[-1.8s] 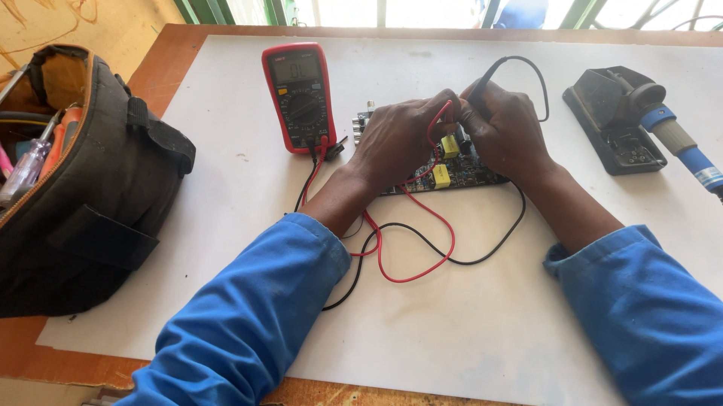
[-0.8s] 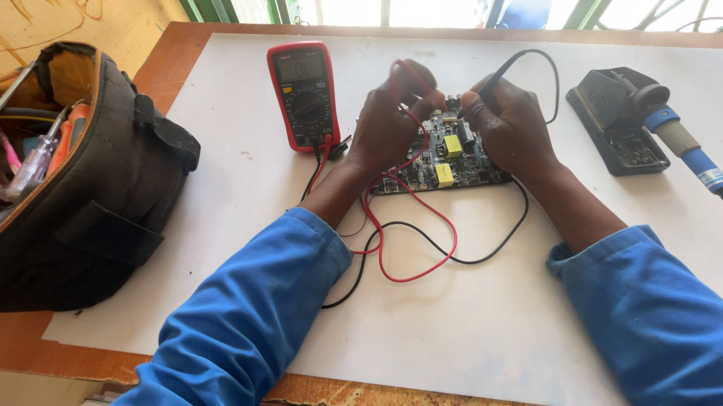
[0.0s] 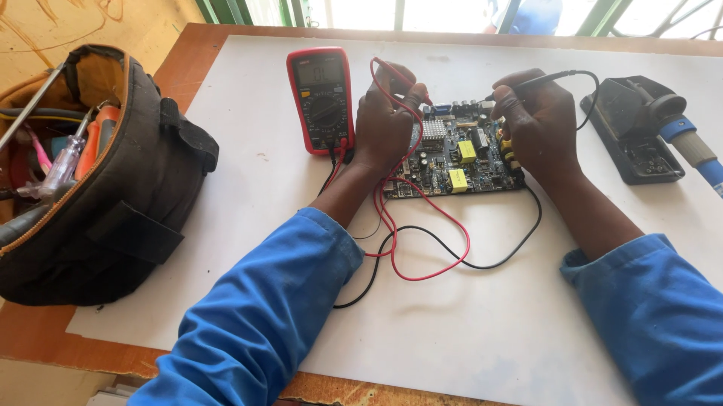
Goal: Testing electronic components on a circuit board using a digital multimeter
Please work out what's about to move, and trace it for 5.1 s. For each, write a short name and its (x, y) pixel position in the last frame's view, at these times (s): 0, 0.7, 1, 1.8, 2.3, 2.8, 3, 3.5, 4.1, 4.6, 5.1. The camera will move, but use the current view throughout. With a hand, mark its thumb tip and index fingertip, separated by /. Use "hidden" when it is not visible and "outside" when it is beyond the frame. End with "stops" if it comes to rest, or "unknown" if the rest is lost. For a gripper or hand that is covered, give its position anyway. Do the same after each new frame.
red multimeter test probe: (407, 85) (421, 90) (425, 92) (432, 95) (432, 94) (434, 92) (433, 91) (426, 87) stops
black multimeter test probe: (523, 87) (501, 99) stops
left hand: (422, 87)/(414, 85) (436, 99)/(429, 96) (442, 98)/(434, 86) (442, 106)/(433, 103) (443, 108)/(434, 101) (446, 108)/(435, 101) (444, 107)/(436, 101) (439, 100)/(431, 98) (441, 102)/(431, 97) (445, 96)/(437, 88) (444, 95)/(438, 88)
right hand: (499, 90)/(493, 102) (481, 98)/(481, 114) (471, 97)/(473, 112) (471, 105)/(470, 129) (473, 105)/(469, 117) (473, 104)/(470, 117) (474, 104)/(471, 117) (477, 100)/(477, 132) (474, 102)/(472, 129) (475, 95)/(467, 114) (474, 95)/(472, 112)

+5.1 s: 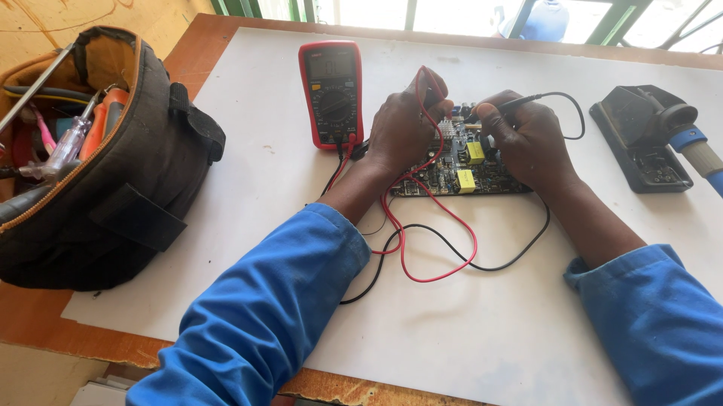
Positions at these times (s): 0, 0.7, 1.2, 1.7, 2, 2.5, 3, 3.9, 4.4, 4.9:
red multimeter test probe: (436, 88) (436, 88) (436, 88) (436, 89) (436, 88) (436, 88) (435, 88) (436, 88) (443, 92) (449, 96)
black multimeter test probe: (506, 106) (505, 106) (505, 106) (504, 106) (505, 106) (505, 106) (505, 106) (503, 106) (530, 91) (531, 92)
left hand: (453, 95)/(447, 89) (449, 94)/(445, 90) (452, 96)/(446, 91) (452, 95)/(446, 92) (452, 96)/(446, 92) (450, 94)/(444, 91) (450, 95)/(445, 89) (451, 97)/(446, 92) (458, 106)/(447, 101) (462, 117)/(452, 110)
right hand: (483, 97)/(479, 115) (480, 97)/(476, 116) (481, 97)/(477, 115) (481, 97)/(478, 115) (480, 98)/(476, 115) (480, 97)/(476, 114) (481, 96)/(475, 112) (479, 96)/(474, 111) (515, 81)/(502, 112) (515, 81)/(506, 109)

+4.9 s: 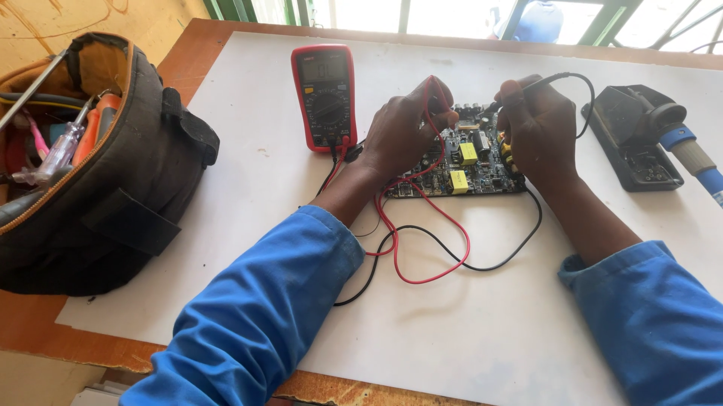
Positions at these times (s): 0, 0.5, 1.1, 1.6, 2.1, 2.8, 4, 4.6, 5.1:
red multimeter test probe: (442, 97) (444, 99) (439, 98) (429, 92) (415, 111) (412, 111) (406, 105) stops
left hand: (455, 118)/(445, 111) (466, 116)/(457, 101) (455, 115)/(443, 109) (447, 99)/(440, 95) (432, 117)/(422, 112) (428, 116)/(418, 110) (420, 112)/(416, 104) stops
right hand: (506, 82)/(498, 110) (503, 85)/(491, 110) (506, 85)/(499, 102) (512, 82)/(504, 97) (520, 82)/(513, 96) (521, 82)/(511, 98) (512, 85)/(510, 97) (507, 87)/(511, 95) (507, 88)/(511, 94)

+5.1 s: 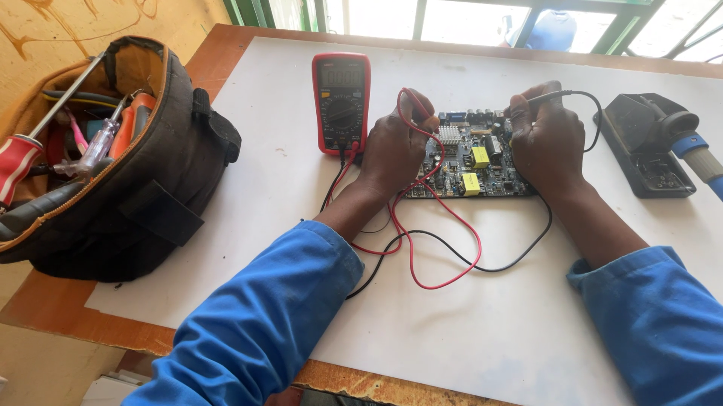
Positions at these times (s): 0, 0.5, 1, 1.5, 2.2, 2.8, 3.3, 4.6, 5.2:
red multimeter test probe: (420, 108) (420, 109) (416, 107) (428, 99) stops
left hand: (433, 113)/(428, 106) (431, 117)/(430, 110) (431, 113)/(431, 110) (444, 105)/(442, 101) (447, 113)/(447, 108) stops
right hand: (522, 95)/(525, 101) (522, 95)/(525, 101) (522, 96)/(526, 101) (532, 94)/(536, 99) stops

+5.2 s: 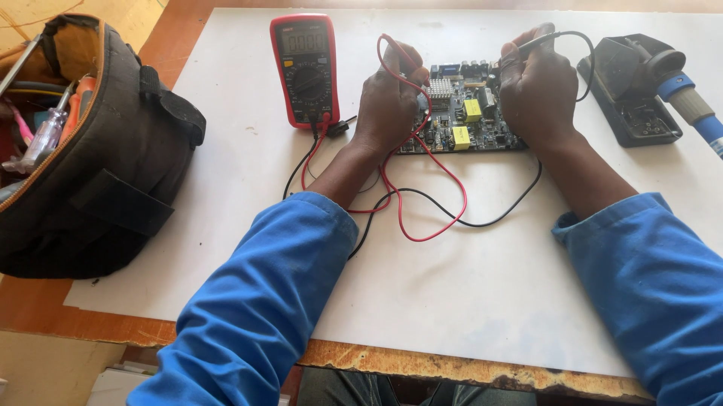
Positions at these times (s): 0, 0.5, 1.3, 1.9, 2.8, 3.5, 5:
red multimeter test probe: (406, 59) (406, 58) (411, 58) (398, 70) (392, 81) stops
left hand: (420, 72)/(419, 63) (419, 70)/(419, 65) (425, 77)/(420, 83) (403, 90)/(390, 89) (404, 98)/(387, 102) (400, 95)/(385, 92) (402, 99)/(389, 93)

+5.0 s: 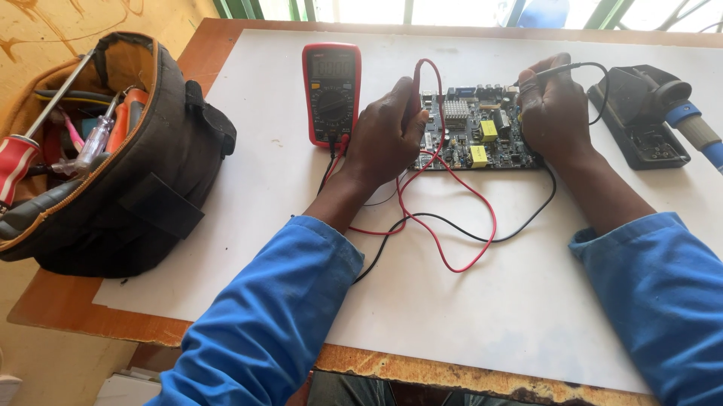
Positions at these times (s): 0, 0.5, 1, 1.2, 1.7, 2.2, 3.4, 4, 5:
black multimeter test probe: (544, 74) (541, 75) (535, 77) (537, 76) (546, 71) (546, 71) (545, 70) (545, 71) (529, 86)
right hand: (528, 75)/(529, 79) (526, 71)/(526, 80) (519, 81)/(517, 88) (520, 76)/(518, 88) (530, 65)/(530, 77) (529, 67)/(529, 79) (525, 70)/(527, 80) (526, 70)/(527, 79) (506, 91)/(519, 107)

